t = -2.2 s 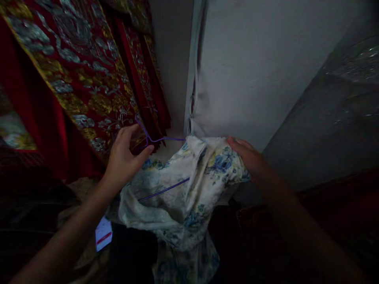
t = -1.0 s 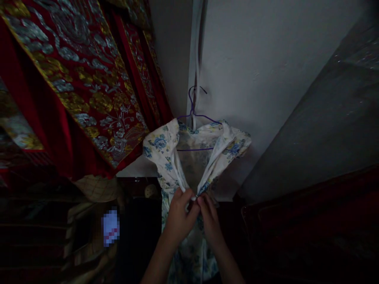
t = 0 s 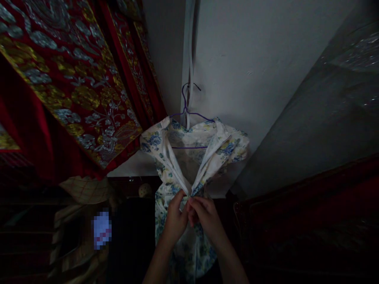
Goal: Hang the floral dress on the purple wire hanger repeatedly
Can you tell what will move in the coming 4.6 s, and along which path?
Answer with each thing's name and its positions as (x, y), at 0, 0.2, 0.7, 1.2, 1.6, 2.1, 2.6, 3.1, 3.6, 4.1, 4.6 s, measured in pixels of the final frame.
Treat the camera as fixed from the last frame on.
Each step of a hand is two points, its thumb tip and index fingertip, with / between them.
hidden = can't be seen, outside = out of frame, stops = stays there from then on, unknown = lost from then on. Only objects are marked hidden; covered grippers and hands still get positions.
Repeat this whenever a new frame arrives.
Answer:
white and blue floral dress: (188, 192) (186, 185) (191, 190) (176, 196) (180, 202) (186, 224) (186, 226) (184, 198) (182, 202) (184, 202) (181, 204)
left hand: (190, 199)/(191, 199) (193, 196)/(194, 201) (188, 150)/(188, 139) unknown
right hand: (188, 198)/(189, 213) (201, 156)/(201, 166) (198, 137)/(197, 150) (183, 177)/(185, 190) (182, 206)/(189, 223) (200, 185)/(190, 183) (195, 201)/(191, 200) (221, 145)/(226, 144) (205, 142)/(204, 146) (211, 148)/(212, 153) (210, 154)/(209, 156)

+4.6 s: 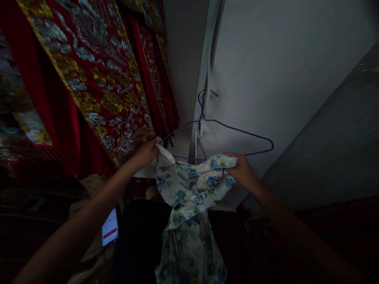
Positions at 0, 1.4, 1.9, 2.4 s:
white and blue floral dress: (191, 213) (198, 203) (201, 197) (200, 197)
purple wire hanger: (206, 136) (203, 130) (200, 124) (198, 125)
left hand: (156, 149)/(160, 152) (162, 135)/(170, 130) (165, 121)/(166, 121) (166, 124)/(165, 130)
right hand: (224, 163)/(223, 165) (258, 153)/(260, 141) unknown

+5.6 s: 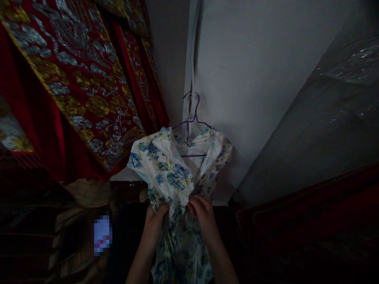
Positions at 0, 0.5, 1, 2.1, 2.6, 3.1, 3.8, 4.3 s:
white and blue floral dress: (179, 203) (189, 197) (185, 197) (180, 204) (187, 239) (185, 224) (182, 212) (183, 220)
left hand: (168, 202)/(165, 195) (186, 206)/(190, 215) (195, 211)/(195, 219) (141, 181)/(142, 185) (184, 204)/(187, 211) (163, 186)/(181, 181) (154, 191)/(147, 192) (155, 199)/(152, 196)
right hand: (190, 195)/(191, 208) (184, 201)/(184, 216) (212, 132)/(210, 142) (180, 204)/(182, 222) unknown

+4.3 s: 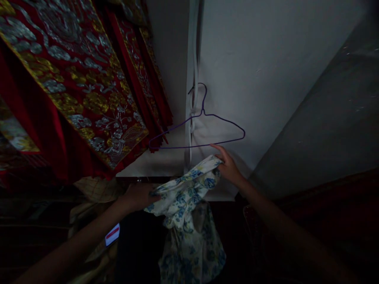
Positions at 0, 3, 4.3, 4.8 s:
white and blue floral dress: (188, 217) (201, 203) (177, 190) (188, 187)
purple wire hanger: (200, 129) (194, 119) (175, 117) (192, 125)
left hand: (160, 196)/(156, 192) (169, 127)/(180, 127) unknown
right hand: (214, 164)/(209, 147) (247, 212)/(225, 173) (234, 114)/(232, 114) (246, 135)/(242, 134)

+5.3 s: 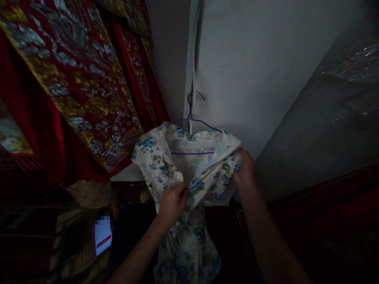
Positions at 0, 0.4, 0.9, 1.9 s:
white and blue floral dress: (191, 201) (191, 191) (188, 196) (191, 200)
left hand: (187, 190)/(191, 189) (189, 197)/(194, 196) (184, 201)/(181, 194) (188, 149)/(187, 152)

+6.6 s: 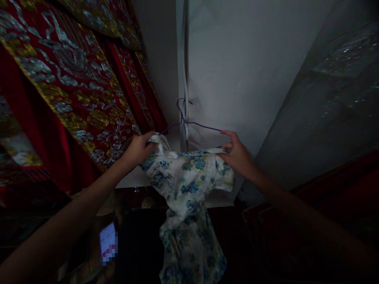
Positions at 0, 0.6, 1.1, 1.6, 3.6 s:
white and blue floral dress: (189, 207) (194, 199) hidden hidden (180, 198)
purple wire hanger: (187, 135) (187, 132) hidden hidden (205, 142)
right hand: (215, 154)/(218, 134) (238, 142)/(235, 142) unknown

